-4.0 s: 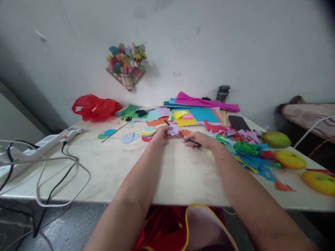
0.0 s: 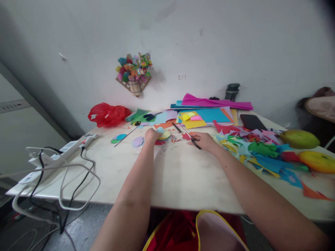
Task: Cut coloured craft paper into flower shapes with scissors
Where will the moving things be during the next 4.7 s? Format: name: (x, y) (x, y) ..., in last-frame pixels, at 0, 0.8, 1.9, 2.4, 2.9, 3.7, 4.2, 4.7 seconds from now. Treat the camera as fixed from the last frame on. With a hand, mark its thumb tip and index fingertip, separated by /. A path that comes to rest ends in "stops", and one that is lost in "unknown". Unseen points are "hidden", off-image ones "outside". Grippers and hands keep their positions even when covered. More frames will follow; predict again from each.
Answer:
black-handled scissors: (192, 139) (189, 141) (189, 146) stops
light blue paper circle: (160, 130) (165, 124) (180, 131) (180, 132) (180, 133) (181, 132) (181, 133) (180, 135)
orange paper flower: (193, 135) (193, 135) (193, 135) (193, 135) (193, 135) (194, 133) (186, 130) (184, 133)
left hand: (162, 135)/(158, 133) (167, 124)/(164, 126) (182, 131)/(180, 133) (182, 132)/(180, 134) (182, 132)/(180, 134) (182, 132)/(181, 133) (184, 132)/(182, 134) (183, 129)/(182, 133)
right hand: (188, 143)/(189, 138) (188, 147)/(189, 143) (194, 138)/(196, 136) (196, 136)/(195, 136) (197, 135)/(196, 135) (195, 136)/(196, 136) (189, 132)/(188, 132) (186, 135)/(185, 136)

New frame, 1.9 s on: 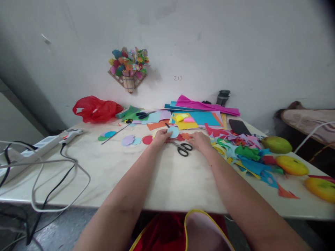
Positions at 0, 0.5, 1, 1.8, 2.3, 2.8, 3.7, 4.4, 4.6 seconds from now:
orange paper flower: (186, 137) (186, 137) (186, 137) (186, 134) (179, 131) (177, 134) stops
right hand: (186, 140)/(188, 137) (188, 137)/(187, 137) (189, 136)/(188, 136) (187, 137)/(188, 137) (182, 133)/(181, 133) (179, 136)/(178, 137) (177, 136)/(184, 140) stops

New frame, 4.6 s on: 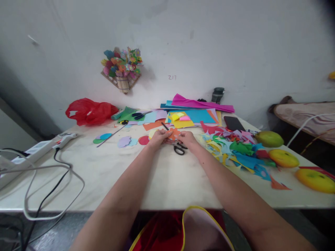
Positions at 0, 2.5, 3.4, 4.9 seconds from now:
black-handled scissors: (177, 146) (177, 146) (173, 143) (175, 136)
orange paper flower: (174, 134) (173, 133) (161, 125) (162, 124)
left hand: (174, 132)/(169, 135) (176, 134)/(172, 136) (164, 125)/(162, 127) (165, 123)/(162, 125)
right hand: (175, 136)/(179, 139) (172, 135)/(178, 139) (179, 148)/(176, 143) (169, 138)/(173, 141)

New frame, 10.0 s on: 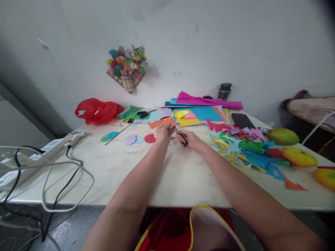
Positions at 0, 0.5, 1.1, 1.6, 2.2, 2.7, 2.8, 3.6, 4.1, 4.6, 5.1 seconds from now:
black-handled scissors: (180, 133) (180, 133) (179, 134) (180, 137) (187, 137) (187, 140) (187, 141) (186, 141) (185, 141) stops
orange paper flower: (169, 122) (169, 122) (168, 123) (162, 122) (162, 124) (167, 129) stops
left hand: (171, 123)/(168, 124) (171, 123)/(168, 124) (170, 122)/(168, 124) (164, 120)/(161, 122) (163, 124)/(163, 123) (169, 131)/(166, 131) (170, 132)/(167, 131) stops
right hand: (172, 136)/(178, 137) (173, 137)/(178, 137) (174, 136)/(177, 138) (176, 138)/(179, 142) (184, 140)/(186, 143) (185, 147)/(185, 146) (184, 147)/(185, 146) (183, 147)/(184, 146) (182, 147)/(183, 146) stops

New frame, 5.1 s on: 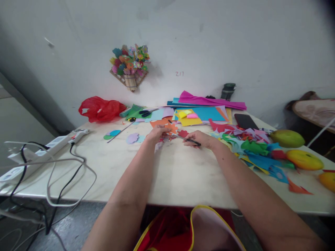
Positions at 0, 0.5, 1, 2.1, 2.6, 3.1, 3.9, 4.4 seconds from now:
black-handled scissors: (186, 139) (185, 139) (185, 139) (185, 139) (187, 136) (184, 132) (180, 125) (180, 126)
orange paper flower: (171, 128) (171, 127) (170, 127) (169, 127) (163, 123) (167, 124) stops
left hand: (172, 130)/(171, 130) (172, 129)/(170, 129) (171, 129)/(169, 130) (171, 128)/(168, 129) (165, 123)/(162, 124) (170, 123)/(167, 125) stops

